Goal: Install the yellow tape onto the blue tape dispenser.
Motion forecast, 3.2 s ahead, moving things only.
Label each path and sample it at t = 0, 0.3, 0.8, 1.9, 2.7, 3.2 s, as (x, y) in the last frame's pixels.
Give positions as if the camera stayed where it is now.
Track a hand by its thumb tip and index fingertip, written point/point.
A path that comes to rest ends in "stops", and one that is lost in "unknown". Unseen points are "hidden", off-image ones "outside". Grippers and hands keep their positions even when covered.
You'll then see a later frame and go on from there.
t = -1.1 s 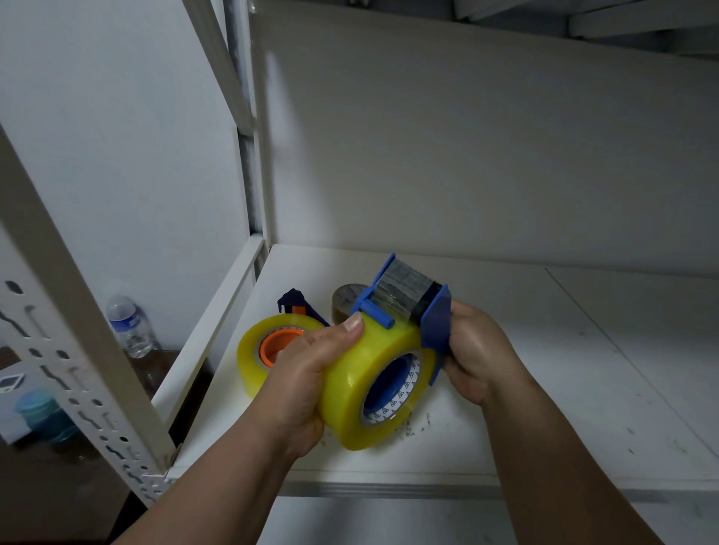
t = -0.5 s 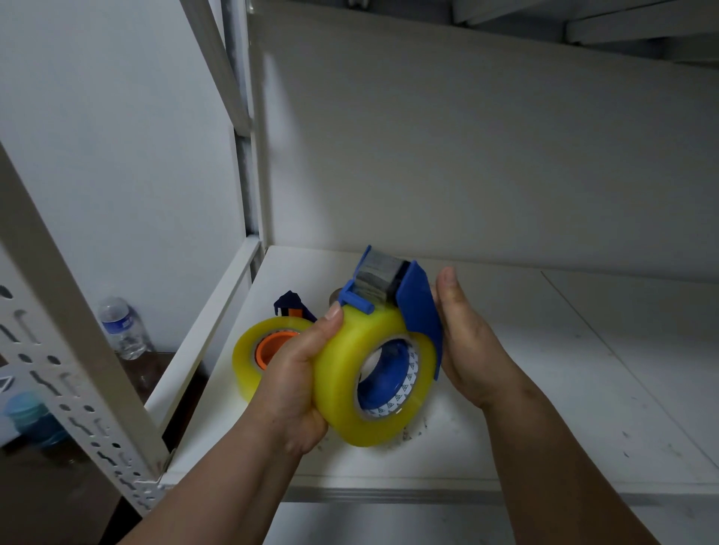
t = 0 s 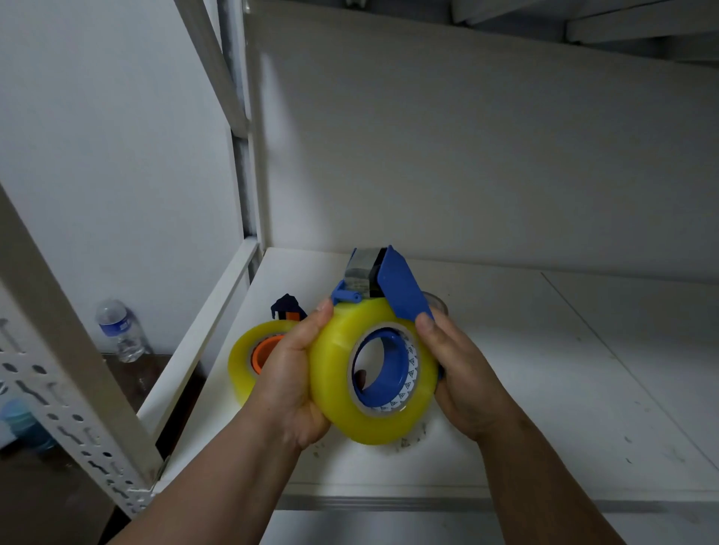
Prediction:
yellow tape roll on blue dispenser: (374, 357) (379, 354) (385, 364) (401, 395) (406, 377) (400, 359)
left hand: (335, 299)/(363, 305) (339, 293)/(375, 307) (370, 328)/(381, 338) (402, 440)/(376, 354) (414, 418)/(382, 339) (411, 397)/(377, 326)
right hand: (409, 318)/(390, 297) (383, 348)/(396, 300) (397, 357)/(412, 342) (404, 379)/(426, 355) (415, 360)/(425, 332) (417, 351)/(433, 320)

